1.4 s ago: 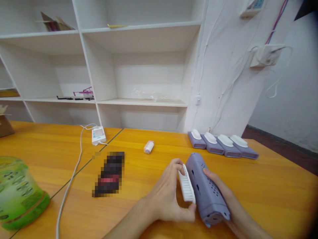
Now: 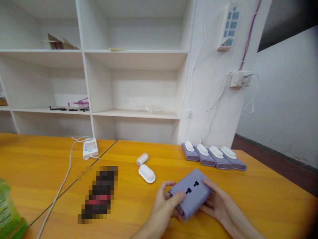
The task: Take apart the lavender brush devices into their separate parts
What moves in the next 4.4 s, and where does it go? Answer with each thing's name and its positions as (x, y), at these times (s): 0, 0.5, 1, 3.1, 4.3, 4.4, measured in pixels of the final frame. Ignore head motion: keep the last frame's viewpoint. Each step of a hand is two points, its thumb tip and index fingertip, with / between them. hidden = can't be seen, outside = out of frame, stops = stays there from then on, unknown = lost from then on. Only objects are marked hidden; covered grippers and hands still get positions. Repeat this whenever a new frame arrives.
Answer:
lavender brush body with keyhole slots: (189, 195) (172, 189) (167, 190) (167, 189) (149, 176) (150, 176)
lavender end cap: (201, 182) (190, 207) (186, 207) (189, 204) (205, 194) (208, 193)
metal coil spring: hidden hidden hidden hidden (184, 185) (186, 194)
lavender slotted plate: hidden hidden hidden hidden (168, 183) (172, 196)
left hand: (183, 191)/(175, 185) (161, 171)/(164, 172) (168, 180)/(169, 179) unknown
right hand: (202, 179)/(196, 180) (188, 199)/(183, 200) (187, 195)/(180, 195) (189, 193)/(184, 196) (203, 183)/(205, 199) (206, 182)/(206, 198)

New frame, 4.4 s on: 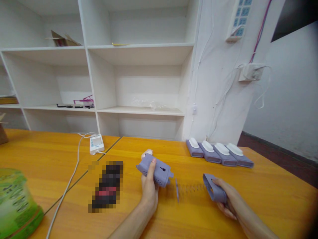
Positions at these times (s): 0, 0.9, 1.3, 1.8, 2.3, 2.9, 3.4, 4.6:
lavender end cap: (214, 189) (219, 188) (219, 188) (219, 188) (219, 188) (214, 196) (210, 202) hidden
metal coil spring: (191, 189) hidden hidden hidden (200, 192) (194, 187) hidden (164, 202)
lavender slotted plate: (177, 191) (182, 186) (192, 202) (190, 200) (185, 195) (175, 193) (166, 191) (169, 190)
left hand: (156, 160)/(152, 157) (156, 164)/(154, 156) (198, 224)/(199, 192) (194, 216)/(195, 193) (189, 187)/(185, 185) (183, 199)/(187, 179) (199, 212)/(197, 198) (203, 212)/(197, 216)
right hand: (211, 178)/(211, 193) (193, 203)/(186, 182) (196, 201)/(192, 200) (193, 199)/(191, 204) (196, 199)/(191, 199) (200, 195)/(195, 173) (206, 185)/(199, 184) (193, 201)/(188, 202)

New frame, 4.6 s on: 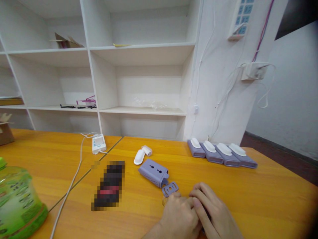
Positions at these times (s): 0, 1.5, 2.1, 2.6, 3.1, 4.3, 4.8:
lavender end cap: hidden (210, 211) (212, 212) (208, 211) (205, 218) (210, 216) (209, 221)
metal coil spring: (165, 202) (164, 206) (167, 215) (164, 223) (162, 218) hidden (163, 227)
left hand: (204, 213)/(198, 216) (202, 215)/(196, 228) (203, 218)/(200, 230) (199, 222)/(201, 220) (198, 222)/(198, 218) (215, 216)/(206, 231) (204, 221)/(204, 232)
right hand: (194, 201)/(189, 202) (200, 211)/(201, 197) (201, 212)/(201, 198) (199, 207)/(197, 202) (199, 197)/(198, 209) (211, 216)/(201, 199) (203, 194)/(200, 198)

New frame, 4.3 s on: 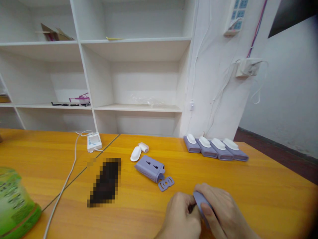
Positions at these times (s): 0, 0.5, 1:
lavender end cap: (203, 207) (204, 212) (196, 186)
metal coil spring: hidden (160, 220) (150, 192)
left hand: (209, 207)/(200, 222) (198, 212)/(198, 222) (174, 186)/(177, 173)
right hand: (205, 207)/(196, 192) (198, 187)/(195, 191) (198, 175)/(195, 176)

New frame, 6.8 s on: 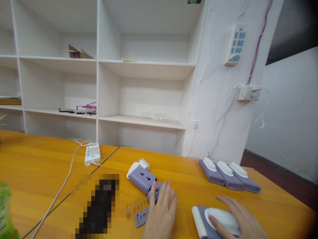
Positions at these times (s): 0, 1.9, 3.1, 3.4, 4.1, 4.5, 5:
lavender device with white brush: (220, 224) (208, 225) (209, 222) (206, 218) (207, 218) stops
small white roller: (198, 222) hidden (196, 237) (196, 238) outside outside outside
left hand: (167, 211)/(177, 195) outside/(191, 204) outside/(197, 217) outside/(194, 216) outside/(197, 224) outside/(198, 227) outside/(199, 218)
right hand: (214, 218)/(217, 200) (227, 223)/(213, 215) (221, 214)/(216, 199) outside/(201, 203) outside/(202, 202) (206, 238)/(202, 202) (209, 231)/(206, 200)

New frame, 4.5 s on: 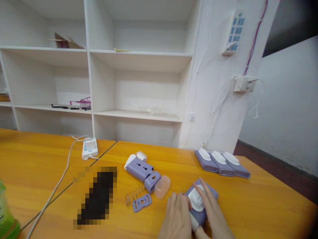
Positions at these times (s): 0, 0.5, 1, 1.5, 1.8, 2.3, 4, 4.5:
lavender device with white brush: (200, 201) (202, 200) (200, 202) (199, 202) (198, 202) (196, 201) (204, 207) (205, 214)
small white roller: (193, 221) (192, 225) (178, 207) (160, 196) (151, 190) (139, 182) stops
left hand: (186, 223)/(191, 210) (192, 229)/(193, 202) (182, 212)/(179, 194) (137, 192)/(143, 175) (150, 189)/(155, 171) (186, 229)/(176, 183) (193, 233)/(182, 195) outside/(187, 198)
right hand: (198, 218)/(196, 188) (201, 212)/(199, 185) (206, 203)/(207, 184) (214, 195)/(212, 195) (212, 196)/(214, 207) (208, 197)/(206, 200) (216, 199)/(210, 205) unknown

